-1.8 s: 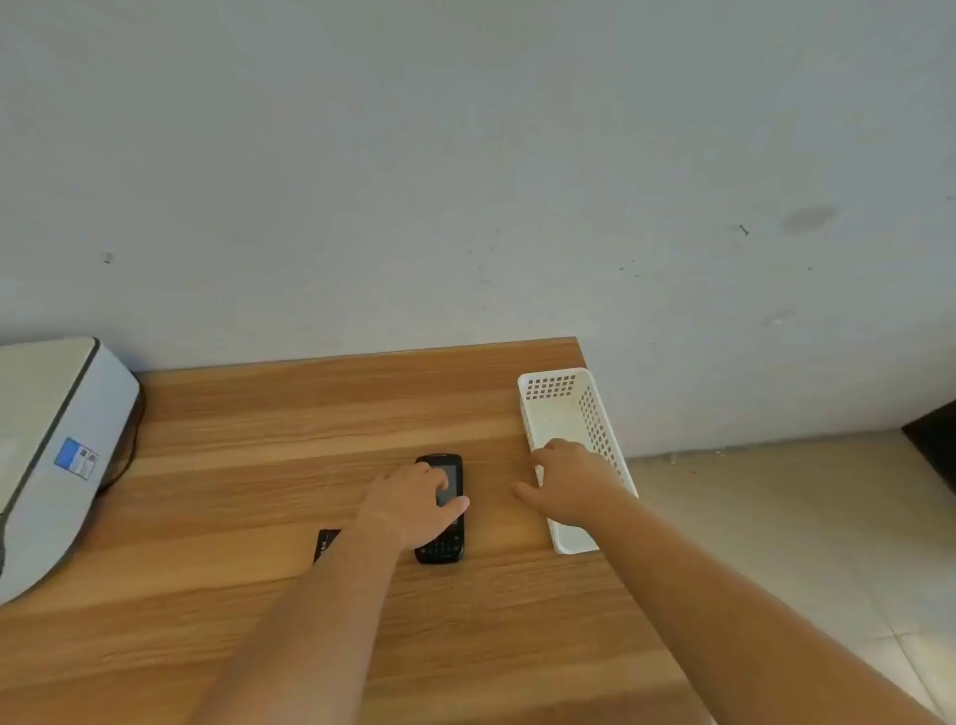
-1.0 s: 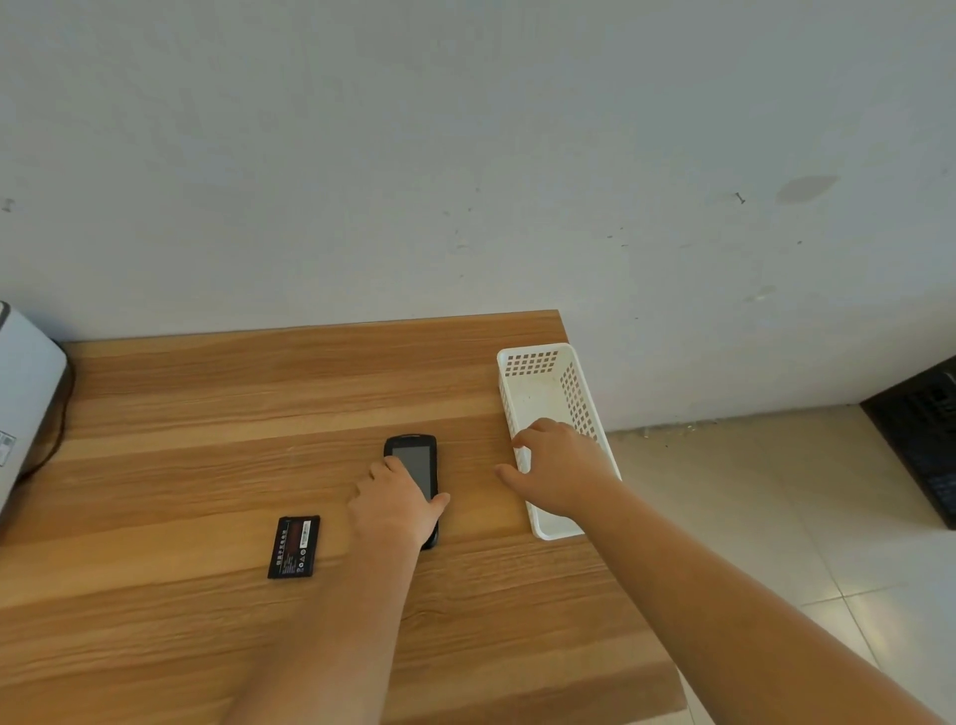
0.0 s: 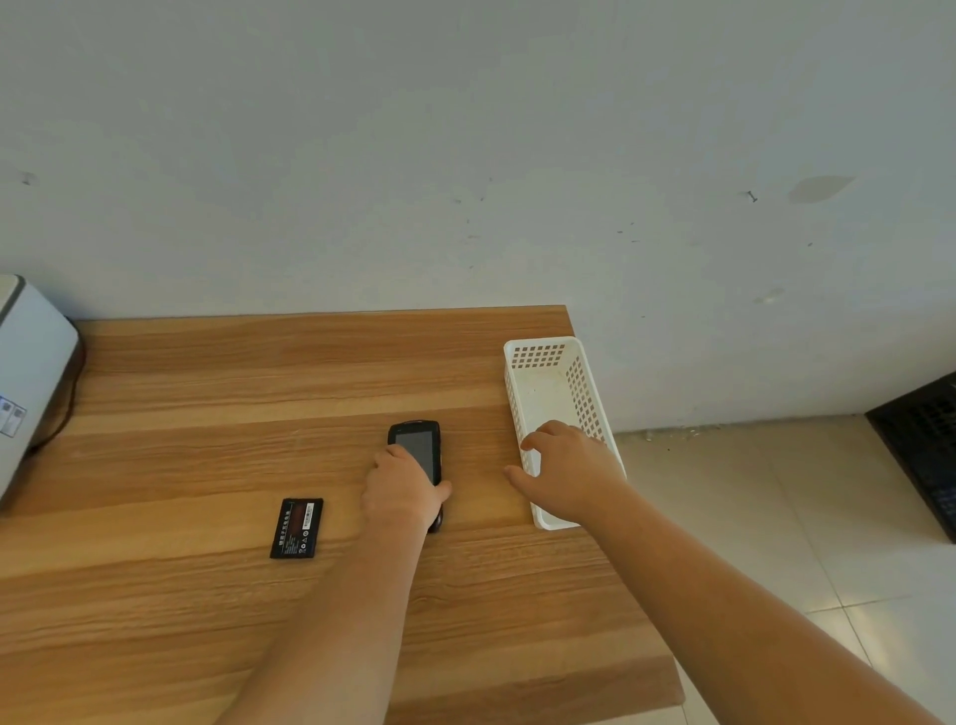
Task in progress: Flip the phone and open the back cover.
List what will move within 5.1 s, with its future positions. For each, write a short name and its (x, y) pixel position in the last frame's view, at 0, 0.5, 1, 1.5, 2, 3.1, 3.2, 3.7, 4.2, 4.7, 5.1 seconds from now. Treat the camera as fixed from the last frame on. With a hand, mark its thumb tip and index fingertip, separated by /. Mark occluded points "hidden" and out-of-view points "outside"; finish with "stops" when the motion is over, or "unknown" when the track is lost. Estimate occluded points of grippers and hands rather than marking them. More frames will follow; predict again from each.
left hand: (449, 483)/(387, 451) (449, 471)/(434, 473) (422, 467)/(394, 448) (427, 472)/(397, 428) (417, 483)/(393, 441) (390, 466)/(370, 455) (380, 474)/(361, 454) (333, 499)/(320, 481) (357, 488)/(345, 468) (387, 443)/(388, 428) (391, 444)/(394, 437)
right hand: (505, 463)/(526, 447) (501, 459)/(521, 444) (501, 456)/(522, 441) (513, 457)/(530, 439) (514, 458)/(529, 439) (472, 454)/(491, 439) (459, 456)/(475, 440) (431, 481)/(445, 465) (420, 472)/(434, 455) (422, 443)/(424, 431) (426, 443)/(425, 441)

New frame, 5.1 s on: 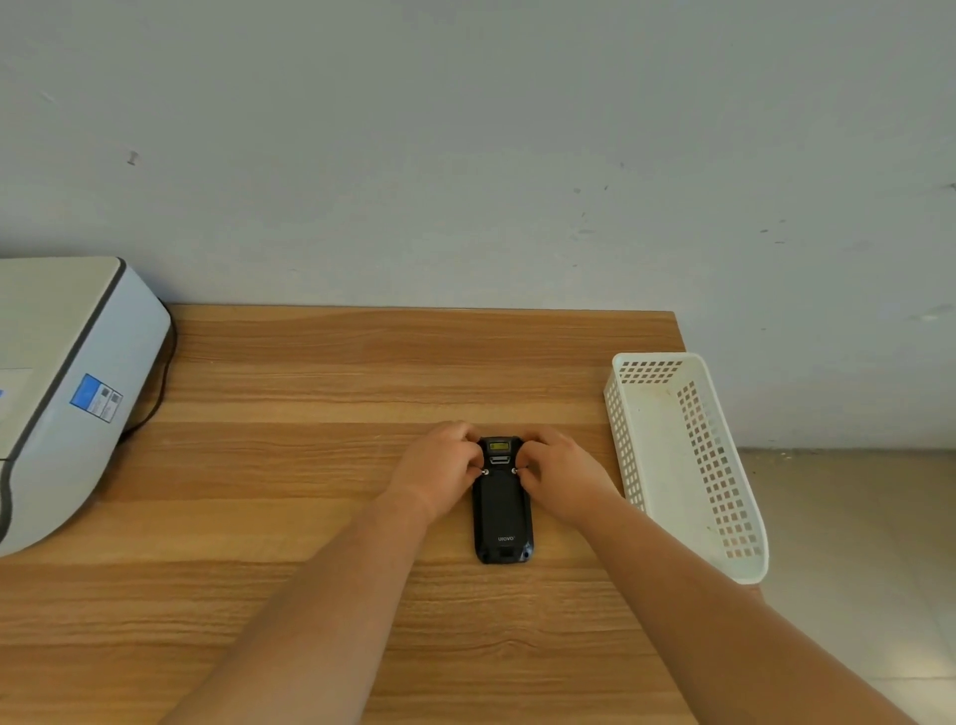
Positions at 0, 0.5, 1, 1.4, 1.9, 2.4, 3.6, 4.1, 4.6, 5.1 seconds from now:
left hand: (482, 462)/(483, 454) (483, 465)/(480, 461) (483, 464)/(479, 460) (481, 465)/(486, 453) (495, 492)/(488, 446) (496, 492)/(486, 449) (483, 466)/(488, 462) (485, 465)/(479, 465) (480, 455)/(478, 453) (483, 462)/(484, 463)

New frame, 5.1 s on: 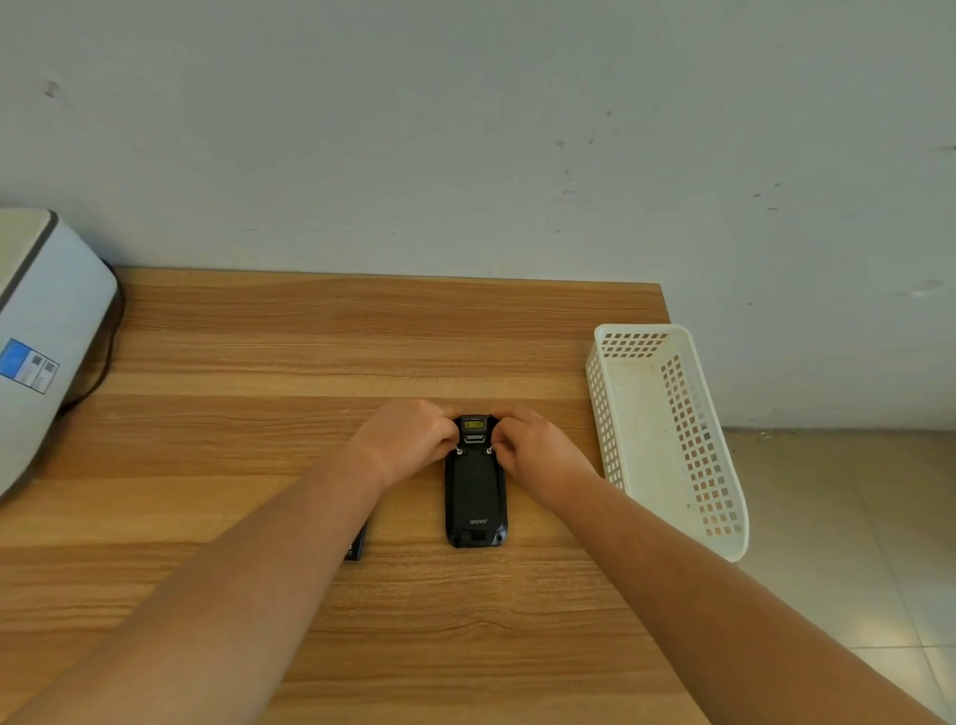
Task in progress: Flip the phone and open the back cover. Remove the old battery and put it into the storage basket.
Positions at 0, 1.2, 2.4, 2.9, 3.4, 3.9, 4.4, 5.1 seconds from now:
black phone back cover: (476, 493) (476, 493) (476, 493) (475, 494) (475, 493) (474, 493) (467, 490) (526, 487)
left hand: (455, 437)/(457, 438) (463, 472)/(461, 425) (473, 507)/(452, 424) (473, 533)/(444, 435) (471, 533)/(443, 434) (433, 489)/(423, 444) (413, 479)/(407, 464) (429, 472)/(414, 465)
right hand: (497, 441)/(494, 443) (493, 437)/(491, 430) (491, 455)/(487, 435) (473, 459)/(477, 437) (475, 446)/(481, 448) (454, 464)/(475, 434) (443, 479)/(479, 436) (498, 480)/(530, 443)

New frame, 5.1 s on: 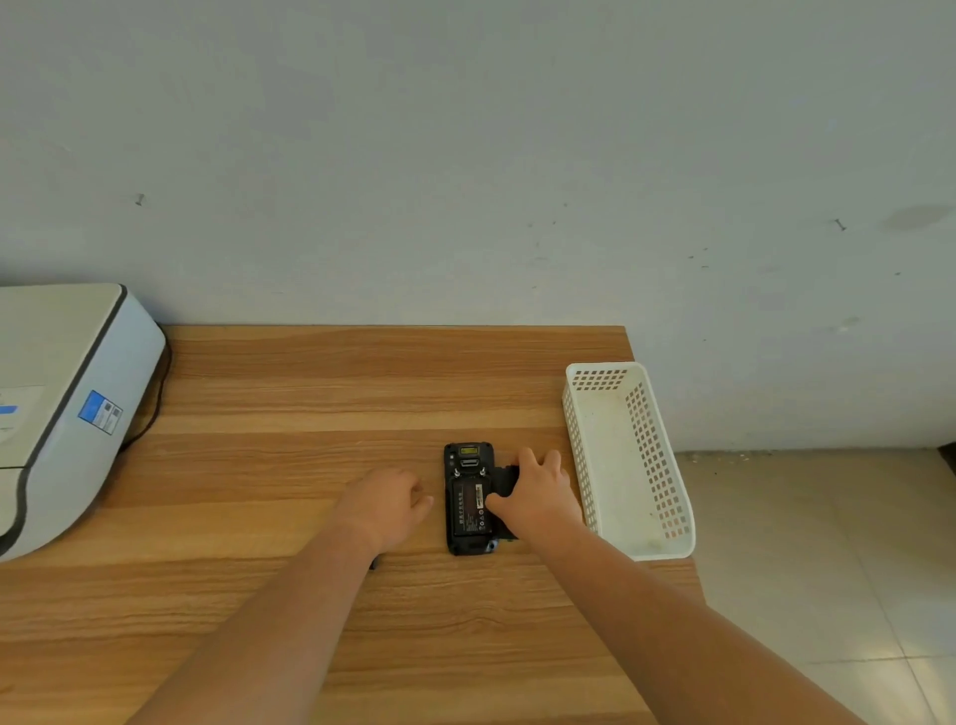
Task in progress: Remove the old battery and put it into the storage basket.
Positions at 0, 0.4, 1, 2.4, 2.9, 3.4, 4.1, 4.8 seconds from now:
black phone back cover: (511, 498) (527, 509) (532, 521) (542, 517) stops
black labeled phone battery: (471, 507) (471, 507) (471, 507) (467, 507) (465, 505) (473, 499) (466, 495) (536, 461)
left hand: (432, 490)/(419, 486) (439, 493)/(423, 494) (440, 501)/(425, 498) (422, 490)/(408, 485) (418, 490)/(405, 484) (419, 487)/(406, 483) (407, 492)/(394, 488) (427, 489)/(415, 497)
right hand: (489, 495)/(515, 464) (509, 502)/(529, 474) (512, 507)/(534, 480) (471, 525)/(469, 487) (467, 525)/(470, 486) (449, 498)/(475, 470) (449, 513)/(477, 475) (519, 465)/(547, 431)

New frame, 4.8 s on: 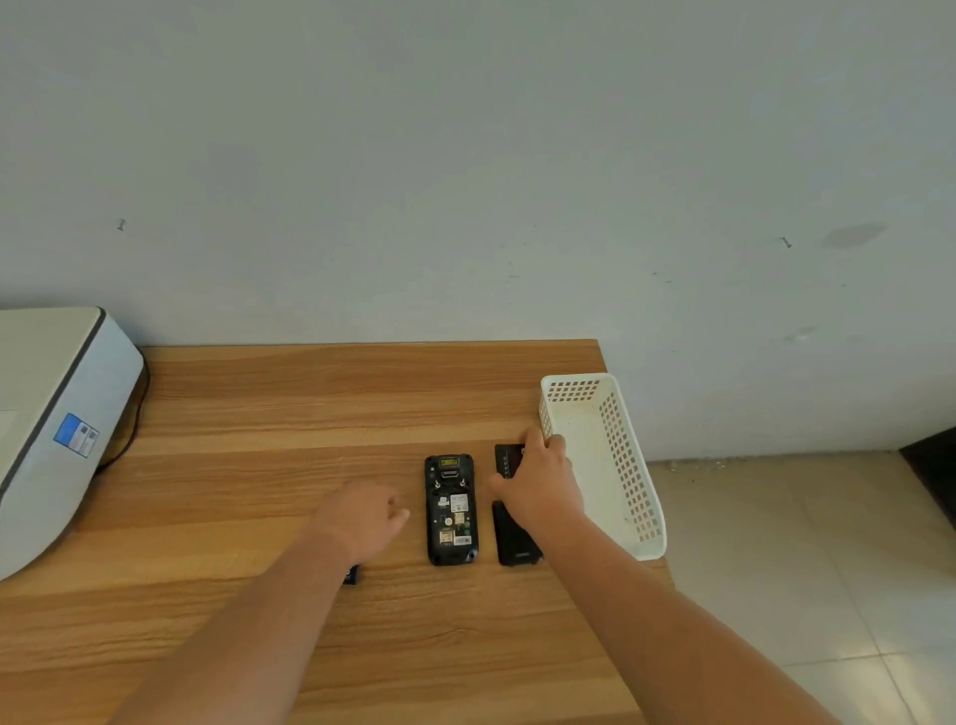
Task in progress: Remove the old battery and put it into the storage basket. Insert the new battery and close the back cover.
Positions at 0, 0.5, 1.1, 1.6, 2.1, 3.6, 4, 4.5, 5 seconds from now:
black labeled phone battery: (512, 469) (596, 460) (585, 484) stops
black labeled phone battery: (350, 573) hidden hidden hidden hidden (341, 554) (345, 551) (422, 515) (453, 519)
left hand: (408, 501)/(397, 510) (425, 501)/(414, 504) (433, 499)/(421, 500) (434, 498)/(423, 496) (425, 466)/(413, 464) (344, 576)/(344, 508) (343, 575)/(347, 507) (427, 538)/(426, 479) (460, 547)/(451, 496)
right hand: (497, 473)/(523, 440) (578, 463)/(605, 430) (572, 488)/(589, 461) (570, 483)/(590, 460) (526, 414)/(544, 400) (428, 516)/(446, 482) (442, 516)/(459, 483) (477, 501)/(488, 471) (484, 509)/(496, 491)

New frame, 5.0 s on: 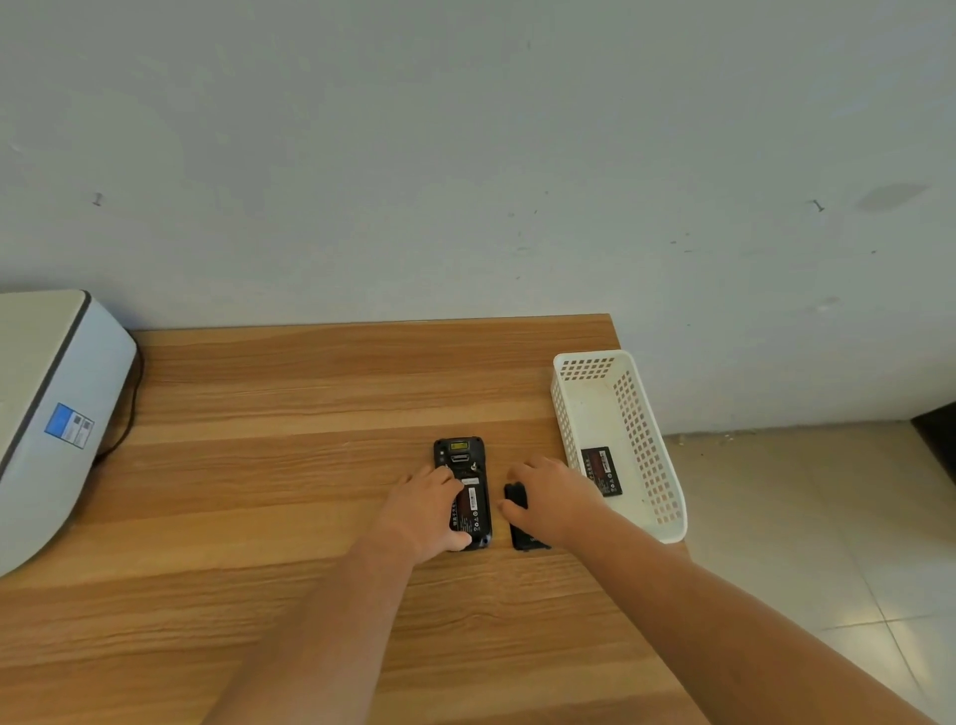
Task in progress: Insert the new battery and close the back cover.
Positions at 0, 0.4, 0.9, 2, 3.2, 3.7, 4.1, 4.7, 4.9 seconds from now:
black phone back cover: (524, 517) (524, 517) (524, 517) hidden (532, 520) (494, 491) (466, 493) (465, 501) (465, 502)
left hand: (472, 534)/(462, 481) (472, 514)/(468, 469) (461, 518)/(454, 470) (453, 518)/(448, 473) (446, 502)/(430, 471) (445, 495)/(424, 474) (423, 504)/(406, 483) stops
right hand: (497, 496)/(509, 475) (499, 493)/(511, 471) (487, 508)/(488, 467) (475, 509)/(476, 474) (538, 512)/(524, 481) (495, 474)/(489, 456) (462, 470)/(455, 455) (457, 477)/(449, 460) (457, 478)/(450, 460)

